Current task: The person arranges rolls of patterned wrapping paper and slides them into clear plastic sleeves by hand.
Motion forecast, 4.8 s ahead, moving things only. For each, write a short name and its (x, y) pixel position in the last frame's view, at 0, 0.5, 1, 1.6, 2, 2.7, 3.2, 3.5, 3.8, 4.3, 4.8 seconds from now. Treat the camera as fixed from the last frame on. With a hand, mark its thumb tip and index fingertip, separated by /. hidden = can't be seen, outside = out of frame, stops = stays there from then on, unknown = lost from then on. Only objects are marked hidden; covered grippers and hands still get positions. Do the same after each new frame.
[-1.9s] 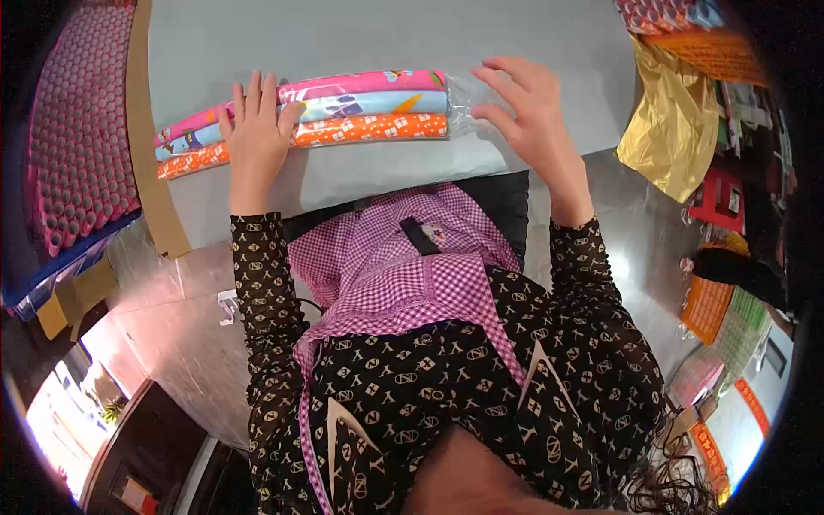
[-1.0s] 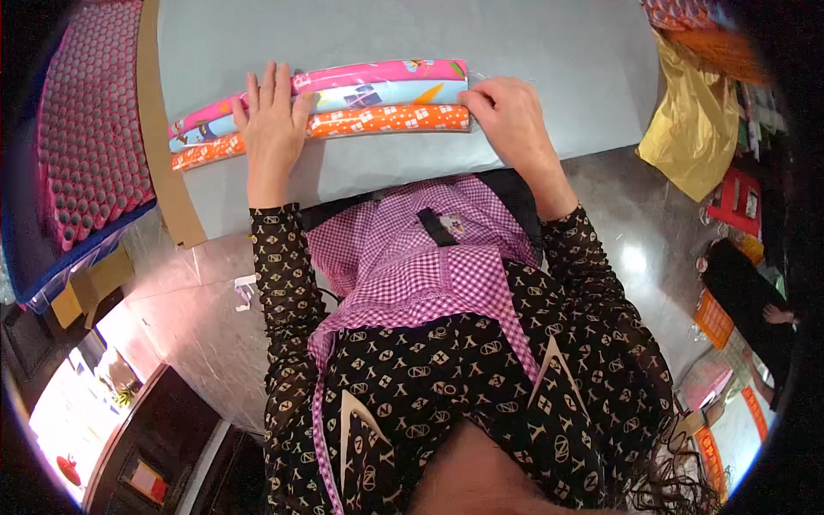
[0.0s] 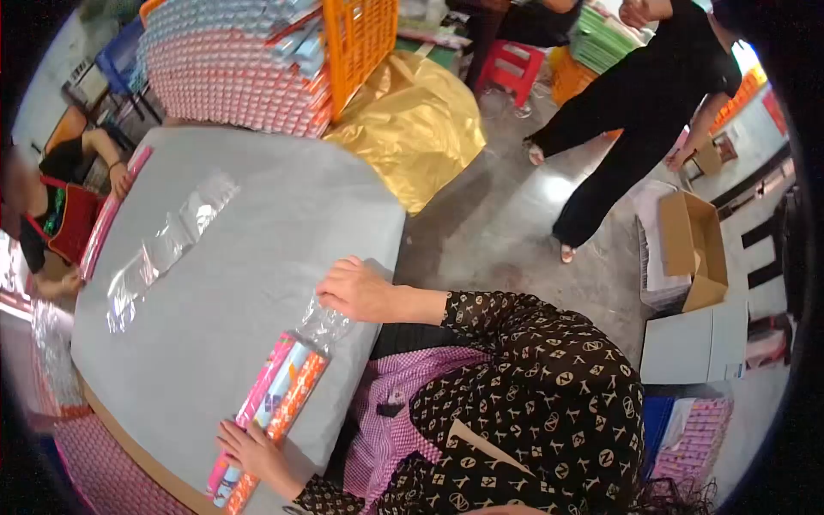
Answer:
three wrapping paper rolls in a clear sleeve: (272, 409) (269, 417) (258, 435) (259, 433) (259, 430) (261, 423) (254, 441) (254, 442) (255, 436) stops
left hand: (249, 422)/(224, 421) (250, 422)/(224, 423) (254, 420)/(224, 422) (255, 420)/(225, 420) (256, 420)/(229, 422) (253, 421)/(224, 421) (253, 421)/(226, 423) (255, 420)/(225, 422) (257, 420)/(226, 422) (257, 421)/(228, 422) (236, 439)/(208, 441)
right hand: (323, 302)/(323, 296) (329, 301)/(322, 294) (309, 273)/(297, 265) unknown

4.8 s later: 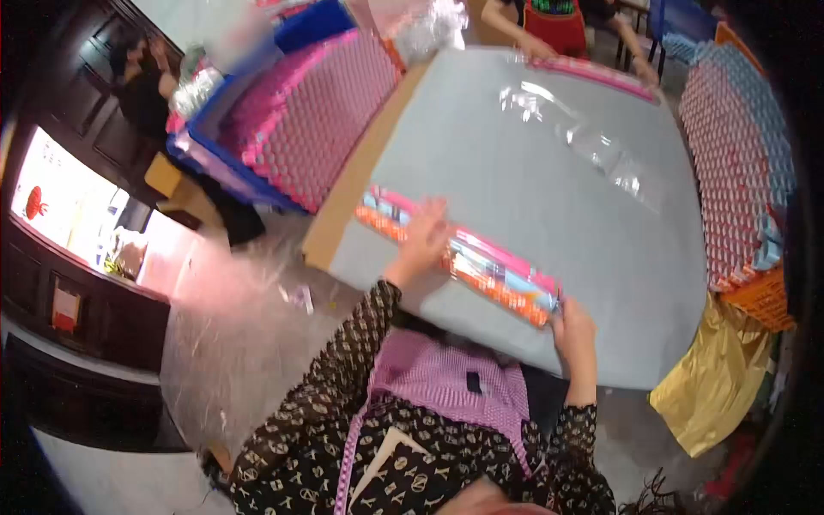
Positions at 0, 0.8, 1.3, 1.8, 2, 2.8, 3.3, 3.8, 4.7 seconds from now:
left hand: (451, 232)/(443, 203) (388, 184)/(387, 195) (364, 170)/(382, 176) (379, 182)/(385, 175) (379, 186)/(389, 184) (390, 195)/(383, 194) (433, 222)/(424, 196) (434, 219)/(423, 192) (377, 211)/(377, 205)
right hand: (555, 318)/(561, 303) (564, 337)/(564, 324) (575, 344)/(576, 339) (576, 346)/(578, 341) (573, 344)/(575, 335) (565, 323)/(563, 308) (565, 323)/(565, 311) (564, 320)/(566, 314) (562, 317)/(568, 315)

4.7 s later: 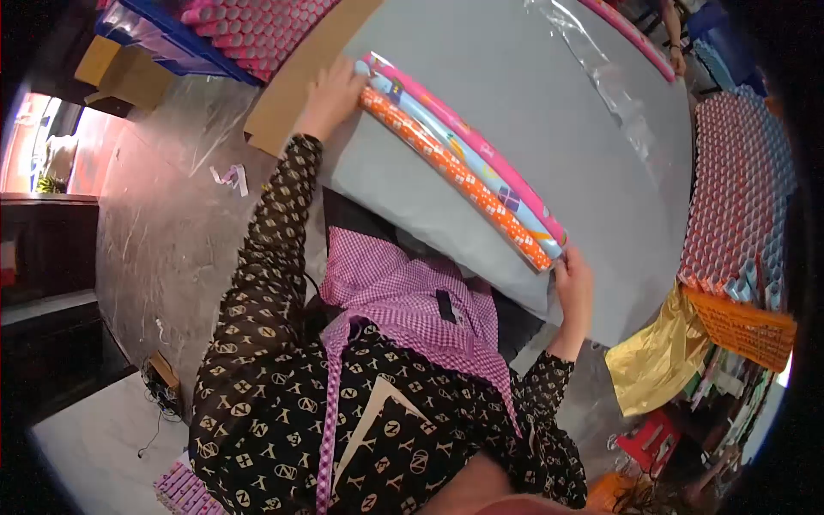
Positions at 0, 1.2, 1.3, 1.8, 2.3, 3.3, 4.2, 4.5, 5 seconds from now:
three wrapping paper rolls in a clear sleeve: (463, 154) (470, 150) (466, 145) (467, 143) (477, 148) (488, 161) (493, 160) (485, 152) (476, 144)
left hand: (357, 85)/(357, 78) (458, 155)/(489, 145) (450, 153)/(486, 143) (455, 142)/(482, 141) (462, 143)/(484, 144) (511, 208)/(521, 174) stops
right hand: (558, 258)/(563, 258) (516, 291)/(526, 289) (512, 292)/(522, 287) (522, 272)/(529, 272) (524, 270)/(527, 275) (530, 261)/(537, 259) (550, 255)/(556, 245) (547, 253)/(553, 239) (546, 250)/(551, 235)

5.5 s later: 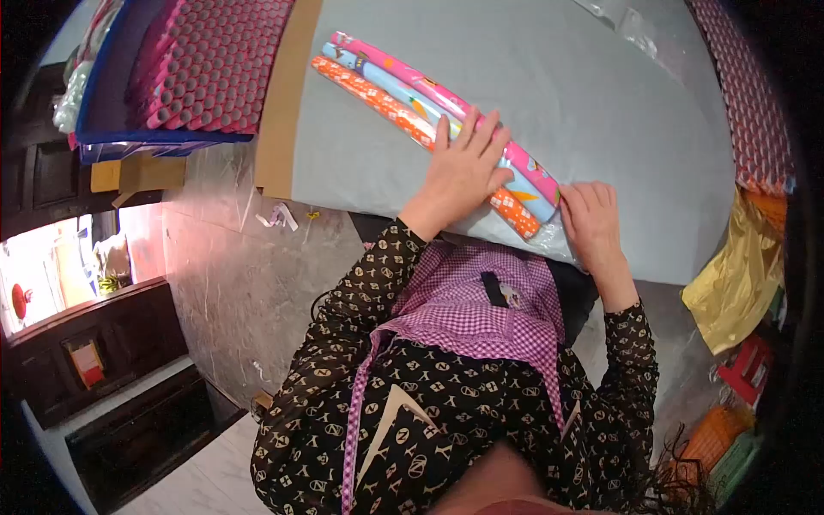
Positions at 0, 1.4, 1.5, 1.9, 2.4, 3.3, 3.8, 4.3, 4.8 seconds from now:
three wrapping paper rolls in a clear sleeve: (440, 120) (425, 122) (425, 120) (423, 119) (429, 120) (448, 122) (438, 115) (430, 117) (425, 110)
left hand: (506, 174)/(502, 132) (501, 174)/(498, 135) (501, 175)/(498, 138) (501, 175)/(498, 137) (499, 173)/(500, 136) (540, 248)/(561, 224) (537, 226)/(546, 224) stops
right hand: (564, 204)/(561, 188) (543, 223)/(541, 210) (542, 224)/(541, 211) (534, 256)/(560, 206) (548, 238)/(553, 226) (549, 227)/(552, 229) (568, 228)/(555, 221) (552, 240)/(554, 217) (547, 230)/(552, 222)

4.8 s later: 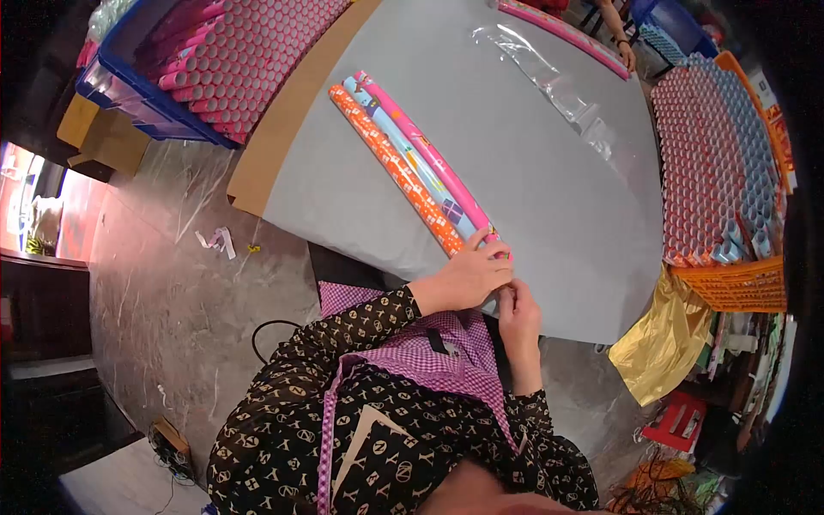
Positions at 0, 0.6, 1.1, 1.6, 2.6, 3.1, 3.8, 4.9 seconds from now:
three wrapping paper rolls in a clear sleeve: (422, 170) (435, 212) (442, 221) (436, 226) (430, 201) (430, 197) (423, 191) (423, 192)
left hand: (501, 284)/(501, 279) (377, 87)/(370, 82) (378, 88)/(381, 101) (348, 93)/(358, 104) (330, 104)/(329, 114) (330, 113)/(330, 116) (416, 180)/(409, 145) (412, 174)/(405, 140)
right hand: (503, 289)/(507, 283) (487, 330)/(488, 340) (515, 337)/(511, 343) (519, 334)/(519, 332) (539, 268)/(537, 278) (540, 259)/(538, 268) (537, 256)/(537, 267) (532, 252)/(531, 258)

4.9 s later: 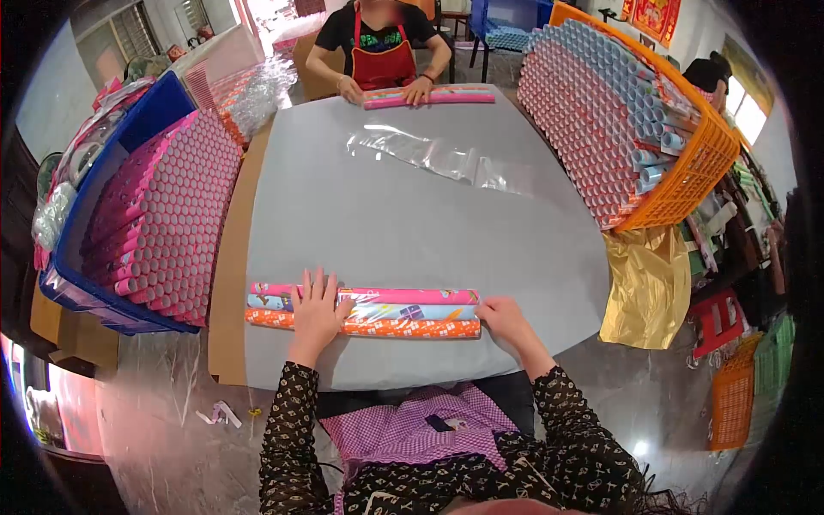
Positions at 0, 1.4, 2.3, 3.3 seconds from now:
three wrapping paper rolls in a clear sleeve: (363, 312) (357, 301) (348, 302) (335, 299)
left hand: (348, 301)/(330, 276) (397, 309)/(387, 280) stops
right hand: (476, 309)/(479, 313) (457, 296)/(462, 302) (459, 301)/(468, 316) (467, 318)/(470, 307)

